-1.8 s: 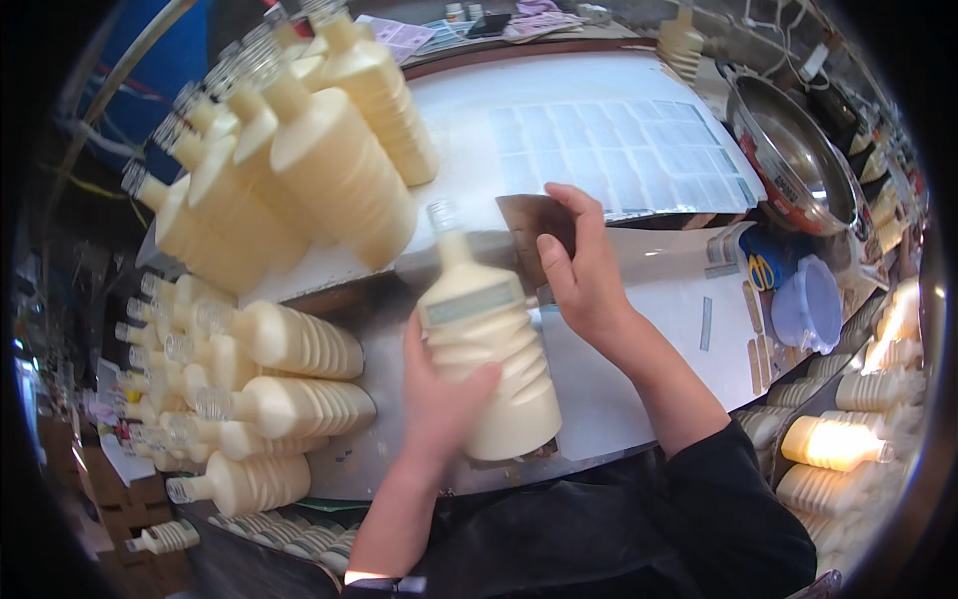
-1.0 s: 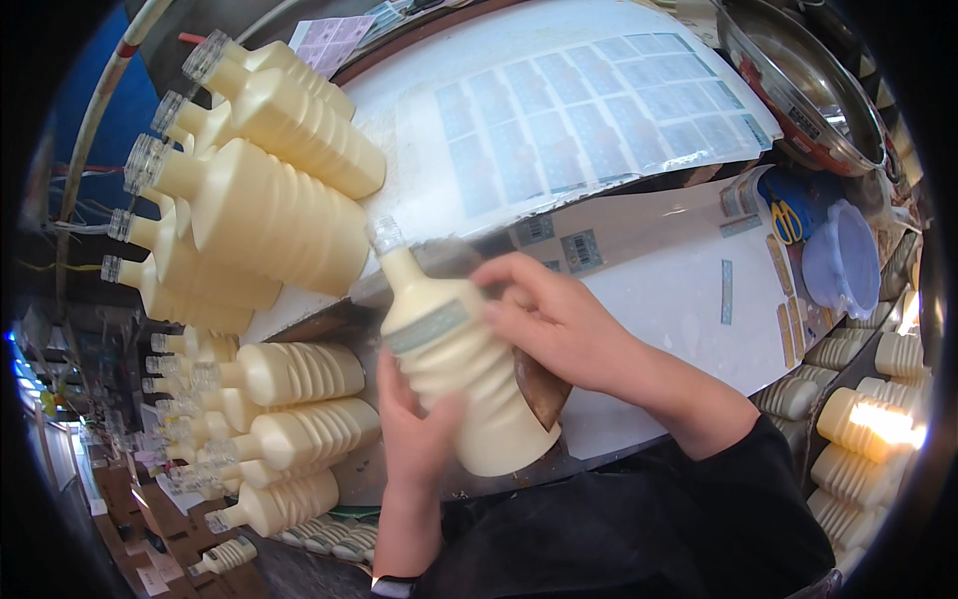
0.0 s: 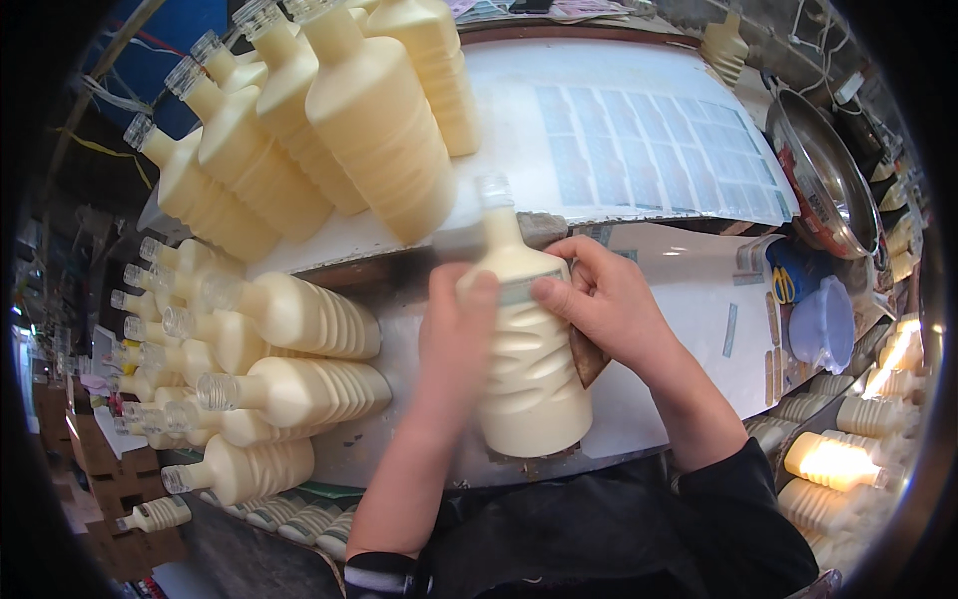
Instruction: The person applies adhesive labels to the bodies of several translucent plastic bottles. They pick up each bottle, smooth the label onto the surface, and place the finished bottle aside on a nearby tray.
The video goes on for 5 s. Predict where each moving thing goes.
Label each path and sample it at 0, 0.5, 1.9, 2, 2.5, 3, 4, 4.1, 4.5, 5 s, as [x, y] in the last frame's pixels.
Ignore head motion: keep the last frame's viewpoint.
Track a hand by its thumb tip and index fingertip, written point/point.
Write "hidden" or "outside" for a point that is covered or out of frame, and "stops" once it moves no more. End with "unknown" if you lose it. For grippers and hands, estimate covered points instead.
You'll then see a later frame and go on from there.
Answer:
brown scraper card: [588, 356] [600, 350] [595, 337] [602, 285] [547, 259] [541, 257] [551, 288] [551, 289] [582, 268] [555, 231]
left hand: [474, 273]/[477, 276] [467, 286]/[476, 276] [492, 305]/[472, 274] [492, 305]/[472, 274] [496, 309]/[476, 278] [496, 308]/[475, 276] [460, 298]/[472, 277] [479, 298]/[475, 275] [471, 291]/[466, 271] [535, 365]/[459, 278]
right hand: [537, 288]/[552, 265] [549, 282]/[551, 266] [581, 264]/[572, 252] [610, 251]/[593, 240] [561, 253]/[576, 200] [556, 247]/[574, 197] [549, 276]/[562, 241] [555, 276]/[567, 244] [595, 252]/[603, 230] [564, 213]/[572, 192]

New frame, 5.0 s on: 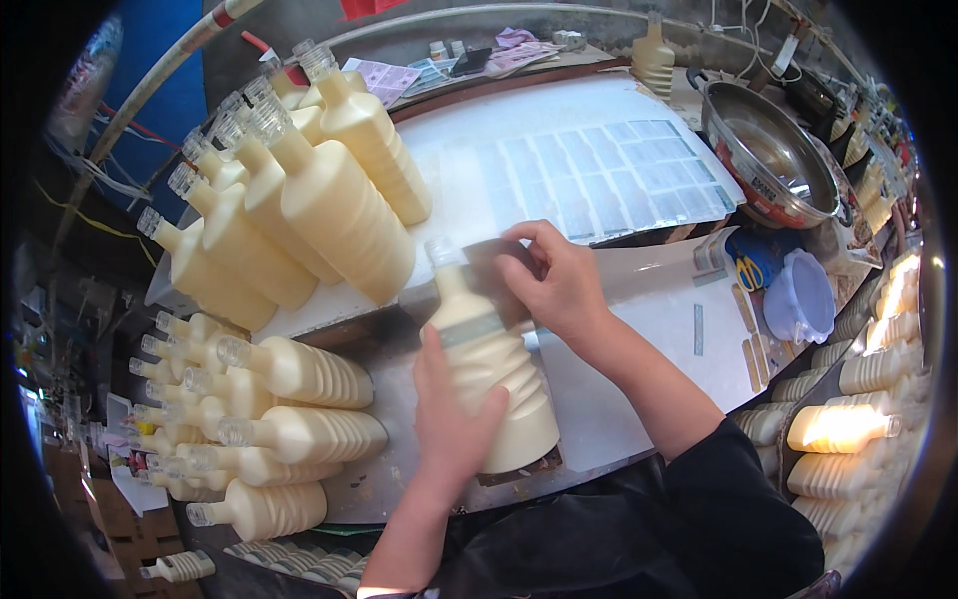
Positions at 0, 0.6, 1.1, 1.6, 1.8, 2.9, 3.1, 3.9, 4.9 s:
brown scraper card: [498, 276] [484, 265] [475, 268] [480, 265] [563, 288] [642, 474] [650, 501] hidden [567, 473]
blue barcode label: hidden hidden hidden hidden hidden [632, 436] [617, 457] [514, 434] [509, 431]
left hand: [501, 392]/[424, 327] [490, 390]/[416, 334] [516, 391]/[434, 327] [501, 393]/[417, 340] [493, 420]/[422, 369] [504, 421]/[430, 374] [504, 446]/[446, 404] [487, 415]/[447, 387] [492, 433]/[444, 395]
right hand: [502, 259]/[508, 239] [490, 259]/[494, 232] [480, 255]/[485, 232] [497, 254]/[497, 232] [581, 272]/[574, 257] [647, 464]/[637, 442] [632, 461]/[628, 455] [540, 482]/[536, 468] [523, 424]/[549, 378]

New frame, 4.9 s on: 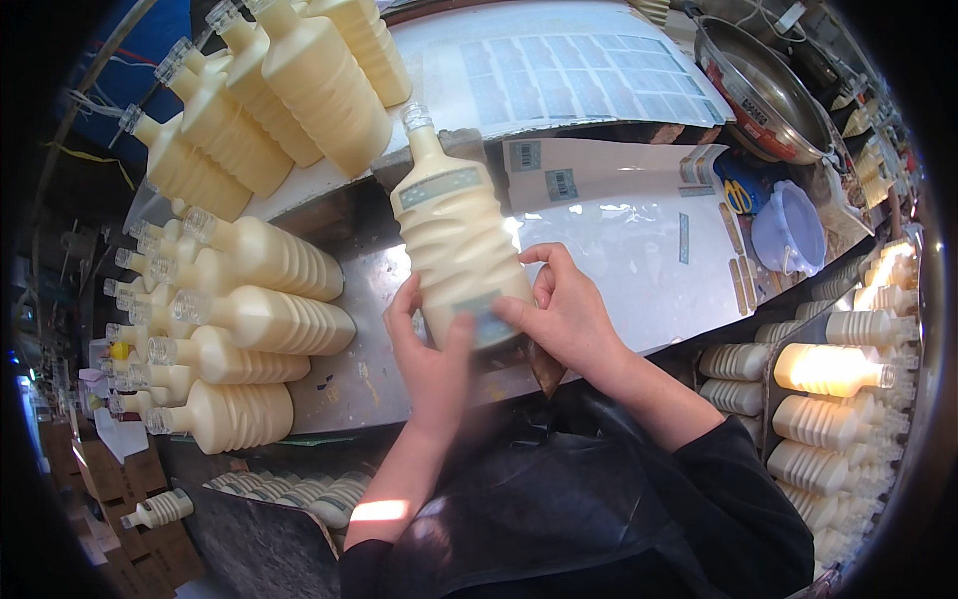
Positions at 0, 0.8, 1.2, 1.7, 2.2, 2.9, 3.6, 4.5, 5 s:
brown scraper card: [546, 368] [548, 368] [549, 368] [551, 369] [554, 336] [505, 314] [491, 314] [539, 312] [533, 313]
left hand: [465, 318]/[415, 277] [463, 328]/[415, 278] [467, 329]/[417, 277] [477, 332]/[417, 280] [482, 329]/[418, 278] [411, 317]/[414, 282] [432, 307]/[411, 281] [468, 309]/[418, 273] [464, 300]/[413, 273]
right hand: [499, 308]/[527, 264] [498, 312]/[528, 261] [498, 311]/[528, 262] [500, 312]/[529, 264] [528, 268]/[532, 252] [519, 306]/[521, 284] [512, 334]/[492, 312] [543, 299]/[554, 272] [538, 294]/[546, 270]

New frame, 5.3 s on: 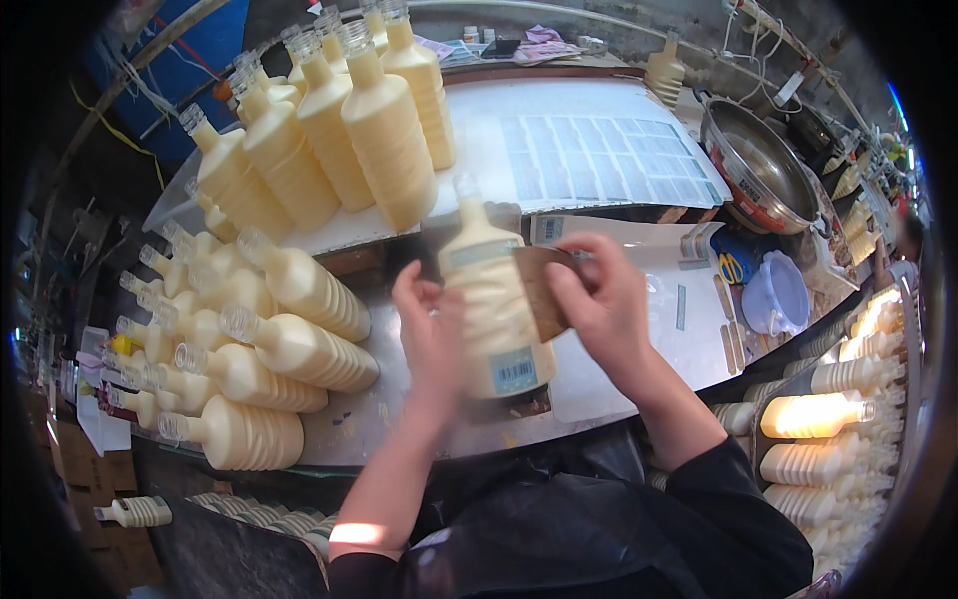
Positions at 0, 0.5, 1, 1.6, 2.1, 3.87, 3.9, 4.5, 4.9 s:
cream ribbed bottle: [493, 304] [496, 310] [515, 341] outside [153, 561] [148, 541] stops
brown scraper card: [543, 291] [552, 270] [582, 334] hidden hidden [564, 442] [564, 449] [555, 393] [668, 383]
blue barcode label: [512, 370] [514, 378] [523, 428] outside hidden hidden hidden hidden hidden
cream ribbed bottle: [242, 434] [242, 434] [242, 434] [242, 434] [242, 434] [359, 437] [384, 425] [482, 307] [471, 319]
narrow blue patterned label: [484, 252] [490, 259] [520, 354] outside hidden hidden hidden hidden hidden
left hand: [459, 293]/[420, 266] [447, 261]/[451, 249] [507, 301]/[481, 281] outside [120, 556]/[128, 570] [244, 380]/[275, 356] [271, 351]/[309, 328] [501, 327]/[435, 272] [473, 341]/[423, 278]
right hand: [555, 267]/[558, 250] [559, 246]/[556, 240] [552, 295]/[538, 321] [436, 234]/[421, 273] [550, 171]/[540, 195] [526, 408]/[498, 356] [514, 419]/[487, 344] [516, 348]/[516, 319] [675, 337]/[676, 328]

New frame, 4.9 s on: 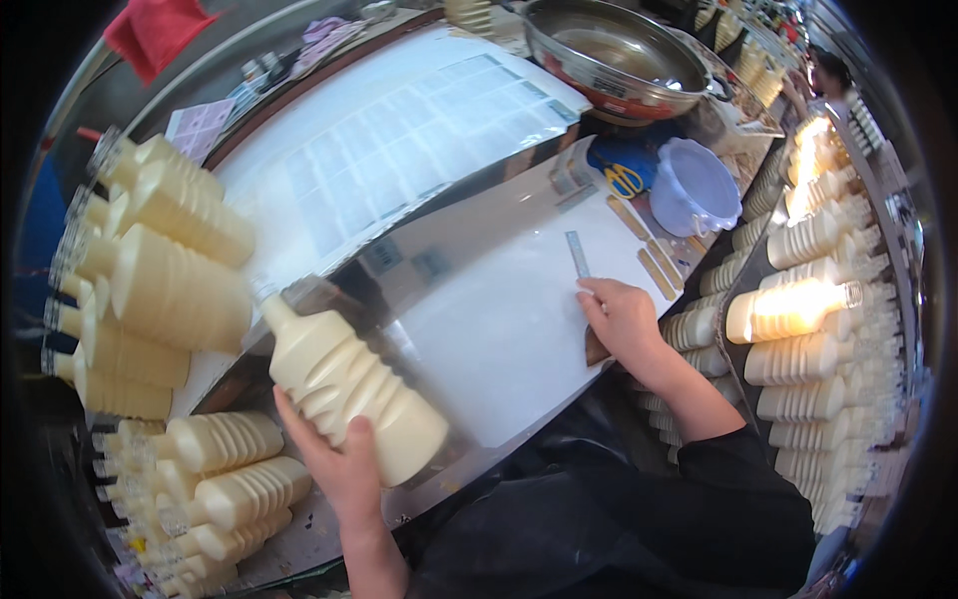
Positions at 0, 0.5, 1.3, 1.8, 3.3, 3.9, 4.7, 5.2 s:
brown scraper card: [596, 347] [596, 356] [633, 392] [644, 375] [397, 379] [419, 354] [422, 369] [416, 423]
narrow blue patterned label: [576, 255] [575, 260] [601, 349] [610, 356] [307, 361] [318, 352] [319, 354] [310, 362]
left hand: [355, 423]/[282, 383] [348, 428]/[280, 394] [356, 416]/[295, 390] [350, 410]/[306, 379] [295, 366]/[290, 349] [293, 369]/[290, 352] [297, 373]/[281, 353] [330, 407]/[287, 361]
right hand: [583, 296]/[582, 283] [590, 308]/[586, 288] [622, 352]/[633, 331] [627, 343]/[627, 358] [344, 326]/[352, 329] [359, 303]/[365, 302] [349, 314]/[356, 302] [376, 354]/[356, 324]

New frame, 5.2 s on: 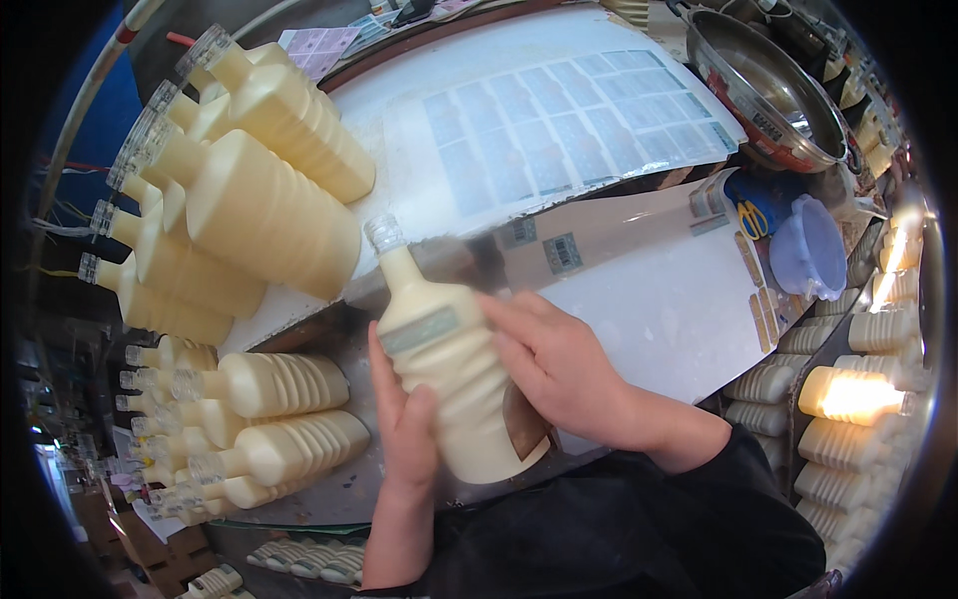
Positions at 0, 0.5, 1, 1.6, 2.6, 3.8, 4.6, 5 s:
brown scraper card: [524, 422] [525, 369] [519, 369] [543, 398] [537, 357] stops
narrow blue patterned label: [419, 331] [424, 328] [427, 328] [431, 325] [444, 317] [451, 316] stops
left hand: [429, 384]/[381, 320] [360, 350]/[380, 311] [378, 334]/[391, 313] [446, 381]/[407, 333] [395, 335]/[394, 312] [407, 330]/[398, 306] [383, 331]/[397, 305] [420, 325]/[412, 301]
right hand: [500, 340]/[481, 301] [460, 296]/[472, 281] [452, 304]/[473, 291] [508, 321]/[480, 290] [476, 293]/[481, 277] [476, 297]/[484, 273] [473, 298]/[480, 278] [471, 306]/[485, 273]

